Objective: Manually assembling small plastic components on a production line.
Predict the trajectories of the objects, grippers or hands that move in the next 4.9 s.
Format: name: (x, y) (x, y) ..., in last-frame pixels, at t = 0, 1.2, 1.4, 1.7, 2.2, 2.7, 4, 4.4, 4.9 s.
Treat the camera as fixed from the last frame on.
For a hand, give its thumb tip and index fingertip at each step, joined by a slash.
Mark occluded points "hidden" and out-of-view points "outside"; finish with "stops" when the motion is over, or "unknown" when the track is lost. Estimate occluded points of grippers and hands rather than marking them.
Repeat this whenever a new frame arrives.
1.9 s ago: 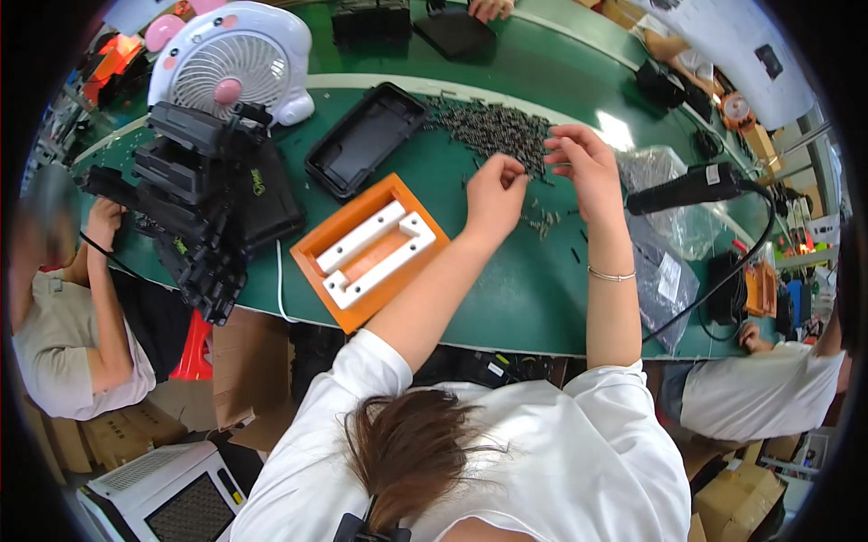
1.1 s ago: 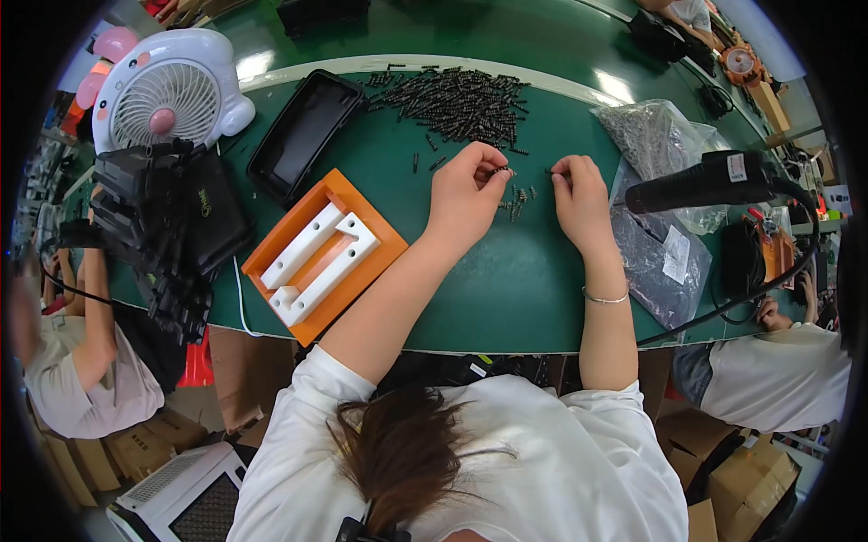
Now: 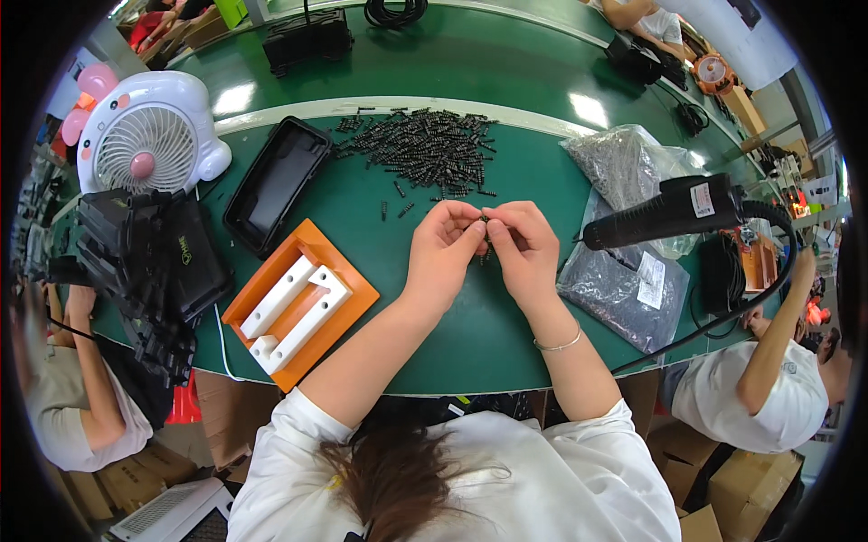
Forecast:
left hand: (481, 224)/(477, 215) (473, 227)/(470, 224) (480, 230)/(478, 225) (484, 228)/(482, 219) (492, 233)/(491, 222) (495, 234)/(494, 226) (487, 228)/(489, 218) (450, 213)/(451, 206) (442, 213)/(445, 202)
right hand: (492, 224)/(488, 215) (538, 270)/(547, 267) (528, 259)/(538, 258) (524, 237)/(530, 240) (519, 223)/(518, 221) (515, 224)/(512, 220) (528, 215)/(516, 209) (538, 440)/(498, 377) outside

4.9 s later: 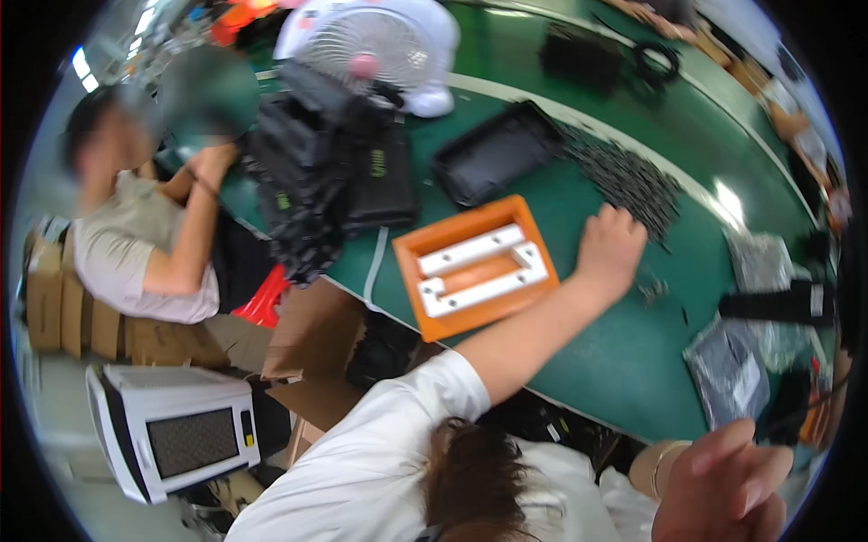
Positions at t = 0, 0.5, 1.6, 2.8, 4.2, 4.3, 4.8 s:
small black pin: (685, 316) (697, 293) (679, 285) hidden hidden hidden hidden
small black pin: hidden hidden hidden hidden hidden (712, 314) (721, 297)
left hand: (624, 248)/(630, 240) (637, 271)/(640, 265) (667, 297)/(667, 289) (632, 249)/(635, 244) (637, 271)/(639, 269) (637, 272)/(639, 269) (650, 271)/(652, 266)

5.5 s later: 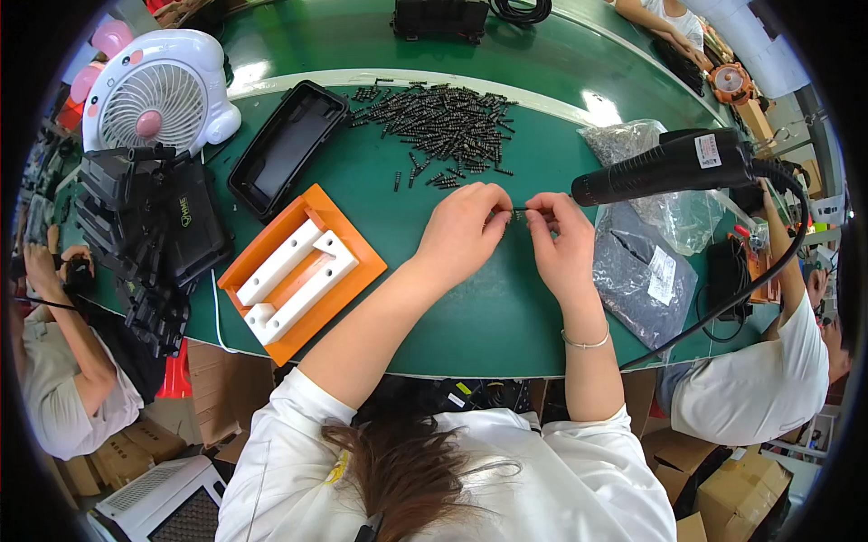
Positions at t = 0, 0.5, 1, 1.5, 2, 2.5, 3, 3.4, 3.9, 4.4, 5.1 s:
small black pin: hidden hidden hidden hidden hidden hidden (567, 254) (546, 245) (532, 246) (535, 231) hidden
left hand: (502, 215)/(502, 207) (505, 215)/(504, 209) (494, 218)/(504, 205) (457, 182)/(463, 170) (472, 186)/(476, 175) (469, 185)/(473, 176) (473, 189)/(473, 184) (503, 213)/(503, 207) (516, 239)/(521, 233) (521, 236)/(530, 224) (486, 197)/(493, 187)
right hand: (531, 213)/(535, 206) (525, 216)/(525, 207) (543, 206)/(544, 185) (601, 205)/(605, 193) (588, 249)/(594, 239) (594, 260)/(595, 246) (578, 259)/(582, 250) (560, 261)/(565, 258) (545, 256)/(550, 252) (541, 236)/(547, 237) (610, 268)/(607, 263)

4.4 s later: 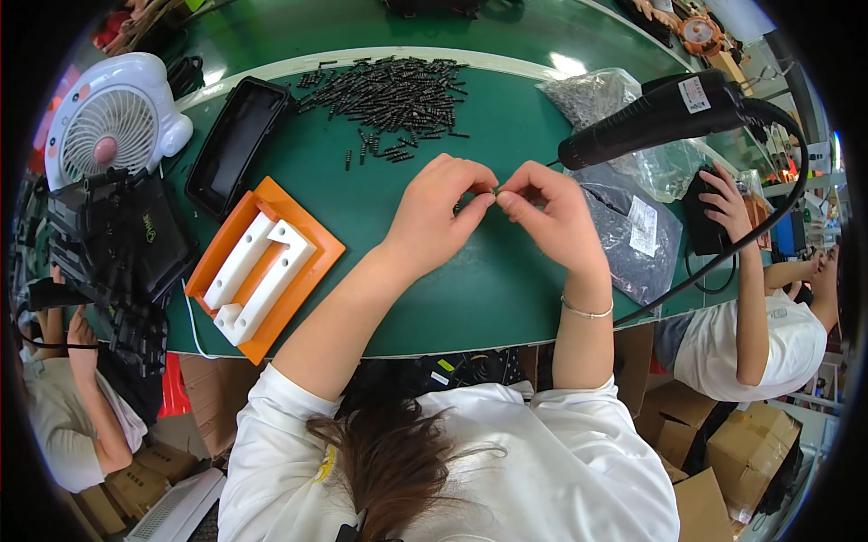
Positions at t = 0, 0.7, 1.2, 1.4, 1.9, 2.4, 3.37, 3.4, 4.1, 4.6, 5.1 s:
plastic bag of black pins with white label: (629, 230) (629, 230) (606, 235) (611, 240) (607, 228) (608, 226) (602, 225) (603, 225) (616, 235) stops
handful of small black pins: hidden hidden hidden hidden hidden hidden hidden hidden (553, 259) (516, 149) (515, 154)
left hand: (482, 198)/(489, 184) (441, 163)/(447, 152) (416, 158)/(422, 144) (418, 152)/(418, 138) (465, 193)/(468, 174) (468, 189)/(461, 168) (473, 192)/(467, 175) (474, 193)/(468, 175) (434, 157)/(434, 143) (444, 182)/(445, 176) (448, 194)/(447, 179)
right hand: (503, 196)/(510, 196) (585, 222)/(581, 218) (613, 224)/(628, 196) (612, 227)/(623, 187) (607, 207)/(616, 174) (602, 210)/(609, 177) (621, 181)/(627, 186) (624, 179)/(629, 184) (575, 228)/(564, 236) (511, 129)/(518, 144) (517, 148)/(521, 137)

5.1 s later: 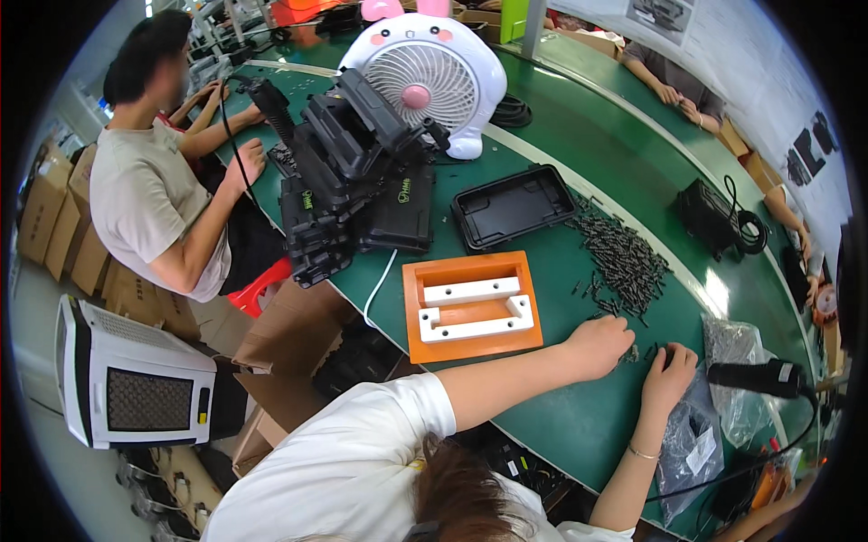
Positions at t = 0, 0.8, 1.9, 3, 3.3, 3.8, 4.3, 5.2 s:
left hand: (611, 354)/(618, 344) (638, 357)/(639, 348) (637, 342)/(637, 338) (638, 339)/(637, 337) (636, 330)/(636, 329) stops
right hand: (666, 352)/(672, 346) (649, 350)/(640, 353) (637, 350)/(642, 347) (635, 355)/(643, 351) (638, 355)/(646, 351) (633, 349)/(640, 346) (659, 360)/(669, 355) (649, 353)/(652, 357)

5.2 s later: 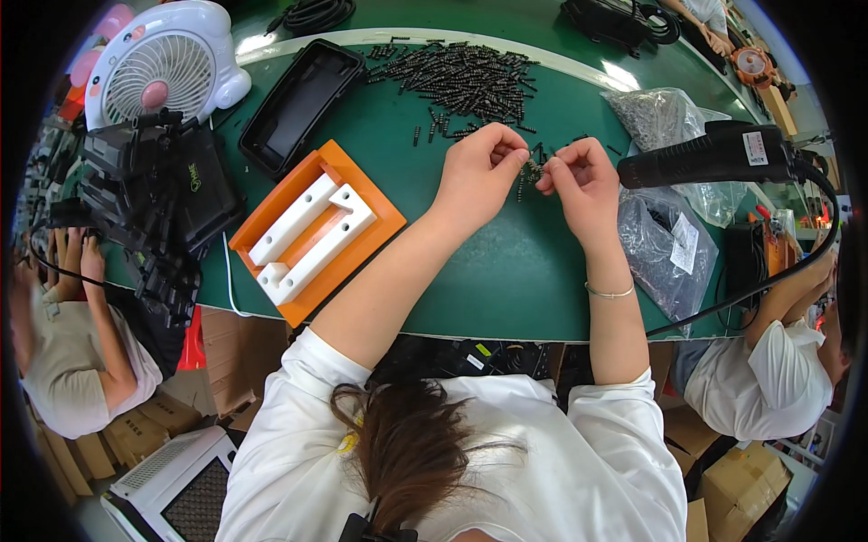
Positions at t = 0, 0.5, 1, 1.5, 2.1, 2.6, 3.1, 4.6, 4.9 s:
small black pin: hidden hidden hidden (548, 164) (533, 153) (531, 157) hidden hidden hidden
right hand: (553, 161)/(560, 165) (545, 164)/(543, 155) (562, 150)/(566, 144) (556, 168)/(559, 162) (543, 160)/(541, 151) (540, 163)/(539, 156) (555, 162)/(544, 152) (539, 163)/(548, 156) (530, 167)/(537, 159)

